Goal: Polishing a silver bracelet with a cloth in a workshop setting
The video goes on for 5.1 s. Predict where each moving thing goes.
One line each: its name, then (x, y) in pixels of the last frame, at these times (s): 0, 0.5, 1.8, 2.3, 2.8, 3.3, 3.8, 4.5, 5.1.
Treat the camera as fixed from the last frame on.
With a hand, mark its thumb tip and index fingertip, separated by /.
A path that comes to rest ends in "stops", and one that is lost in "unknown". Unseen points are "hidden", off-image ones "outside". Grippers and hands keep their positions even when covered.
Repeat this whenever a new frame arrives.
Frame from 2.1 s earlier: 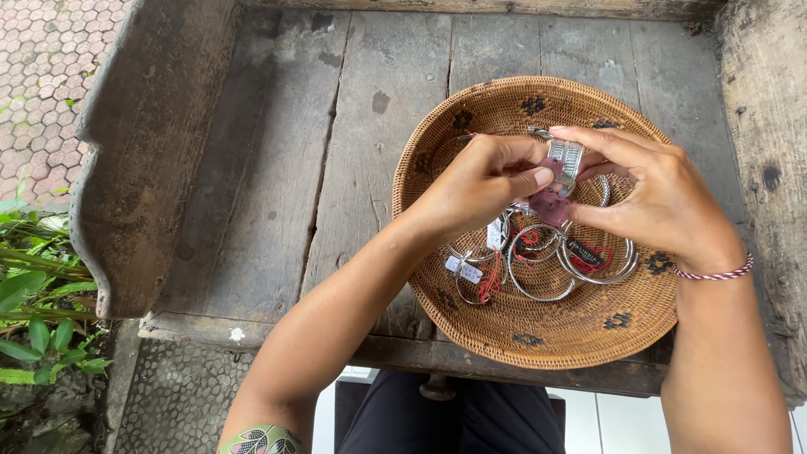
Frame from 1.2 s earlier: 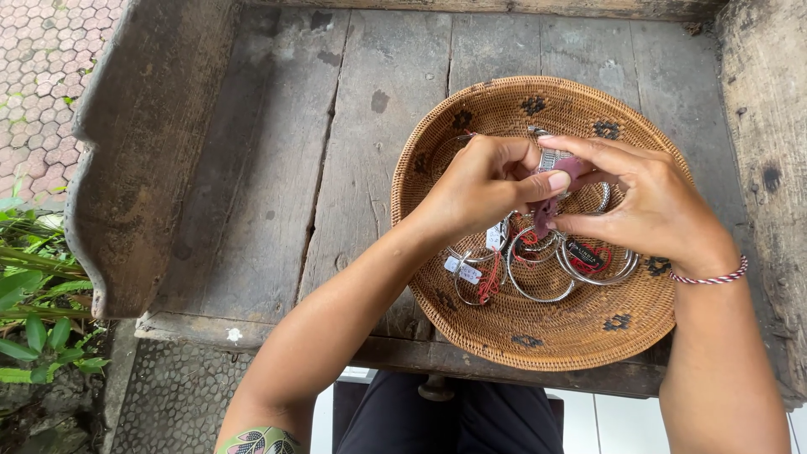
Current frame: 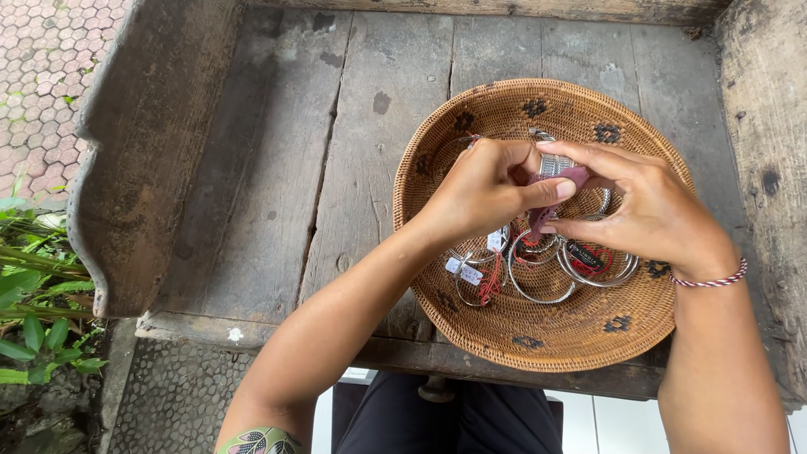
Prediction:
wide silver cuff bracelet: (554, 180) (551, 181) (558, 183) (561, 179) (563, 177) (580, 178) (572, 201) (559, 204) (559, 200)
small purple polishing cloth: (551, 199) (550, 195) (539, 196) (536, 203) (534, 204) (552, 209) (541, 212) (537, 210) (545, 188)
left hand: (573, 187)/(526, 191) (569, 175)/(527, 192) (563, 176)/(533, 198) (559, 183)/(534, 198) (557, 177)/(545, 199) (568, 182)/(570, 204) (578, 199)/(545, 211) (576, 190)/(536, 206) (581, 186)/(529, 192)
right hand: (550, 229)/(548, 143) (546, 229)/(544, 144) (551, 233)/(548, 147) (555, 230)/(554, 142) (554, 227)/(555, 137) (585, 181)/(563, 152) (587, 187)/(551, 166) (577, 182)/(551, 165) (586, 179)/(555, 155)

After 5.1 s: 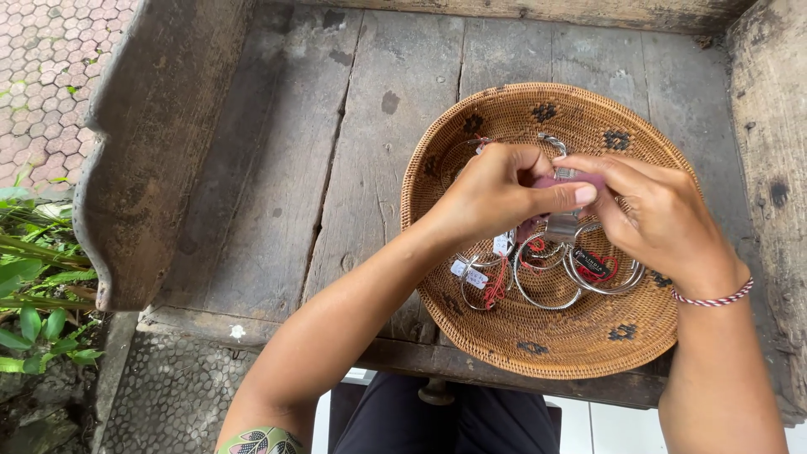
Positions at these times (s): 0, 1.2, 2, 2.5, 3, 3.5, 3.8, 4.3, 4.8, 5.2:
wide silver cuff bracelet: (567, 207) (575, 206) (573, 207) (574, 209) (573, 208) (580, 204) (596, 185) (595, 193) (568, 197) (569, 200)
small purple polishing cloth: (555, 195) (546, 214) (549, 212) (549, 213) (555, 206) (543, 222) (544, 209) (554, 177) (542, 176) (534, 177)
left hand: (592, 194)/(539, 198) (584, 199)/(549, 211) (587, 194)/(555, 212) (588, 191)/(544, 209) (591, 210)/(540, 204) (588, 201)/(554, 208) (586, 188)/(581, 182) (590, 200)/(578, 157) (547, 174)/(540, 168) (547, 181)/(546, 164)
right hand: (595, 187)/(565, 162) (601, 179)/(567, 166) (599, 179)/(571, 165) (596, 181)/(567, 167) (600, 187)/(565, 171) (605, 179)/(576, 165) (611, 165)/(589, 147) (592, 184)/(614, 146) (574, 241)/(571, 160) (569, 265)/(578, 162)

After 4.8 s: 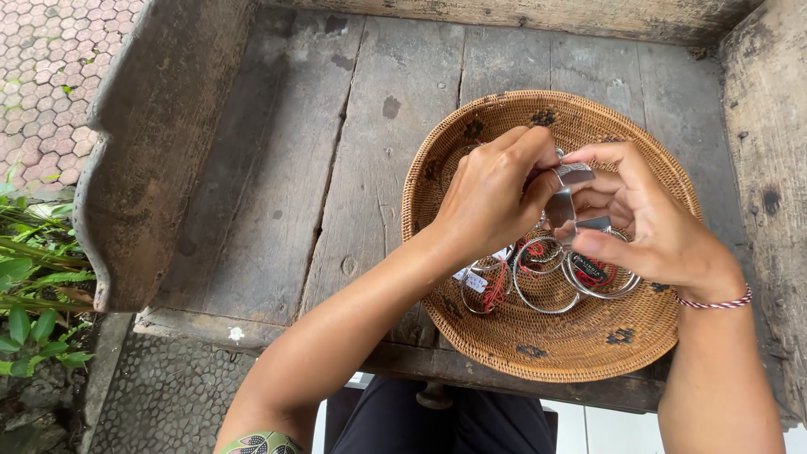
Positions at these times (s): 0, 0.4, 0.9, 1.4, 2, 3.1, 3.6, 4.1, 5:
wide silver cuff bracelet: (567, 202) (568, 204) (567, 210) (569, 211) (569, 211) (570, 222) (568, 213) (570, 208) (580, 182)
small purple polishing cloth: (542, 180) (534, 181) (541, 187) (539, 184) (540, 186) (549, 197) (539, 200) (541, 185) (570, 182)
left hand: (547, 179)/(540, 173) (547, 185)/(547, 169) (548, 200)/(541, 167) (554, 204)/(537, 171) (544, 192)/(529, 175) (544, 201)/(542, 180) (552, 220)/(532, 187) (551, 189)/(530, 171) (591, 200)/(580, 190)
right hand: (574, 244)/(571, 166) (568, 268)/(577, 167) (565, 268)/(576, 178) (563, 270)/(578, 179) (569, 266)/(576, 186) (570, 271)/(580, 208) (559, 266)/(580, 187) (562, 261)/(580, 179) (559, 221)/(576, 145)

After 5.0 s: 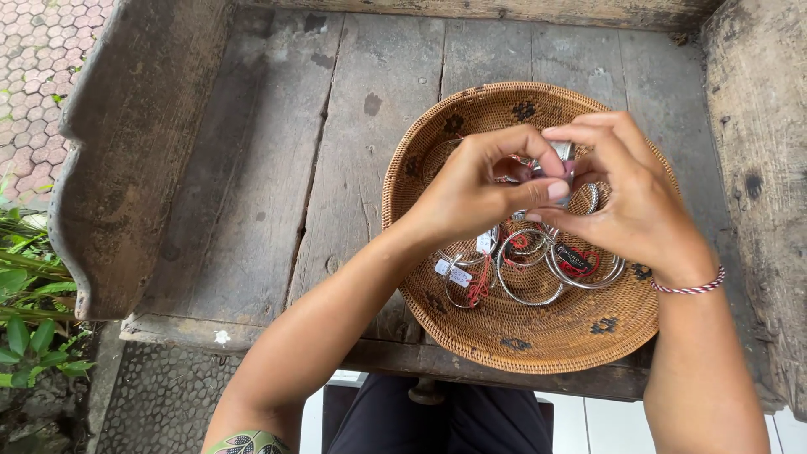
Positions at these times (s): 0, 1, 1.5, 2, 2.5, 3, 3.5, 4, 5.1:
wide silver cuff bracelet: (557, 173) (550, 170) (559, 173) (552, 193) (550, 201) (524, 204) (526, 220) (557, 177) (567, 187)
small purple polishing cloth: (545, 173) (546, 176) (538, 190) (536, 181) (524, 202) (534, 197) (539, 210) (546, 185) (551, 188)
left hand: (566, 191)/(555, 181) (554, 159)/(552, 135) (555, 159)/(550, 153) (563, 181)/(558, 161) (562, 187)/(555, 179) (561, 166)/(545, 170) (570, 178)/(546, 183) (568, 192)/(536, 175) (562, 163)/(555, 185)
right hand: (539, 213)/(552, 135) (536, 238)/(562, 114) (539, 213)/(549, 137) (557, 215)/(545, 157) (557, 214)/(537, 158) (534, 239)/(533, 129) (525, 268)/(540, 211) (551, 229)/(544, 133) (541, 226)/(547, 140)

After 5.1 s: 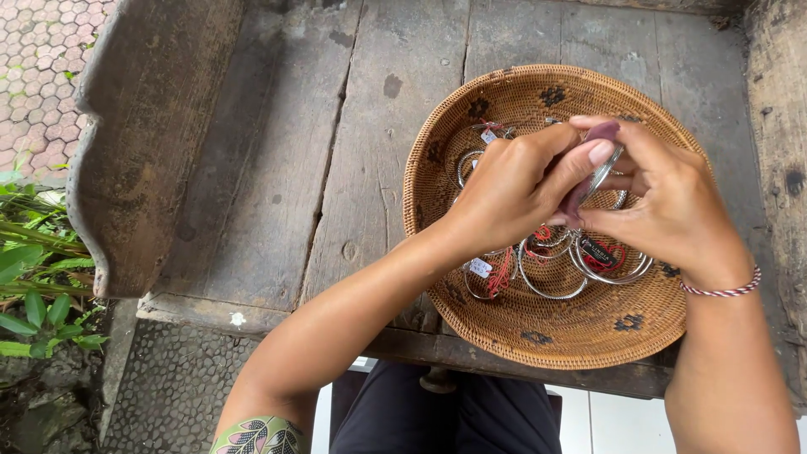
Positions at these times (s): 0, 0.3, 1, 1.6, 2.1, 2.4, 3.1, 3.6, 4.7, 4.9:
wide silver cuff bracelet: (598, 177) (587, 159) (583, 171) (592, 175) (605, 155) (611, 142) (609, 132) (615, 137) (580, 168) (576, 170)
small purple polishing cloth: (585, 177) (581, 180) (569, 193) (566, 201) (570, 206) (563, 188) (572, 176) (565, 182) (568, 162) (575, 171)
left hand: (601, 151)/(589, 174) (605, 163)/(588, 187) (614, 177)/(570, 196) (596, 177)/(582, 191) (604, 192)/(580, 196) (596, 167)/(592, 168) (602, 182)/(585, 173) (596, 148)/(599, 162) (584, 164)/(579, 171) (598, 177)/(557, 173)
right hand: (567, 217)/(579, 127) (573, 198)/(590, 109) (573, 188)/(579, 137) (588, 179)/(581, 130) (581, 180)/(590, 108) (587, 189)/(609, 92) (578, 207)/(628, 81) (579, 202)/(620, 93) (575, 206)/(574, 120) (566, 215)/(570, 130)

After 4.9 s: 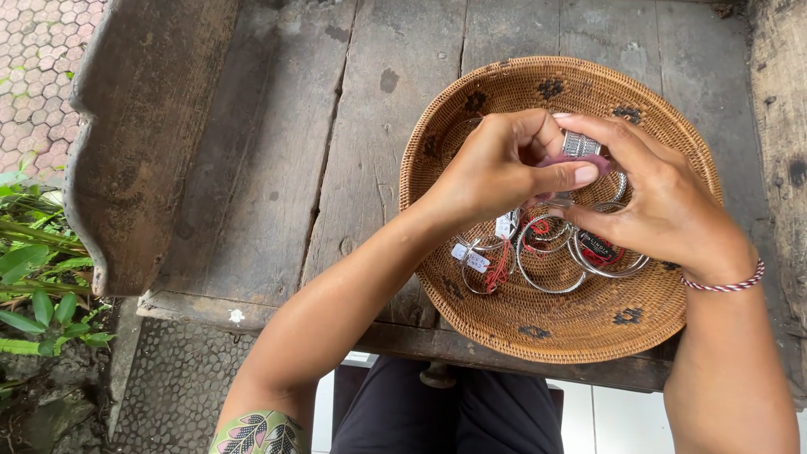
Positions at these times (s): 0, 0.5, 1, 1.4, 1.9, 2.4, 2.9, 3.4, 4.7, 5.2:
wide silver cuff bracelet: (574, 164) (586, 153) (567, 178) (572, 177) (572, 180) (584, 176) (573, 177) (578, 182) (570, 182) (571, 186)
small purple polishing cloth: (571, 165) (560, 148) (539, 166) (539, 160) (554, 185) (547, 155) (557, 190) (551, 146) (541, 158) (541, 155)
left hand: (594, 171)/(553, 168) (575, 143)/(576, 127) (563, 196)/(542, 156) (560, 162)/(545, 155) (560, 196)/(554, 161) (573, 148)/(547, 149) (573, 201)/(565, 164) (559, 155)/(541, 132) (558, 175)/(536, 161) (547, 164)/(533, 151)
right hand: (564, 210)/(566, 124) (570, 203)/(583, 103) (561, 235)/(559, 135) (566, 240)/(578, 132) (569, 243)/(583, 141) (582, 247)/(594, 128) (573, 240)/(584, 138) (582, 248)/(576, 139) (572, 237)/(582, 151) (575, 247)/(576, 143)

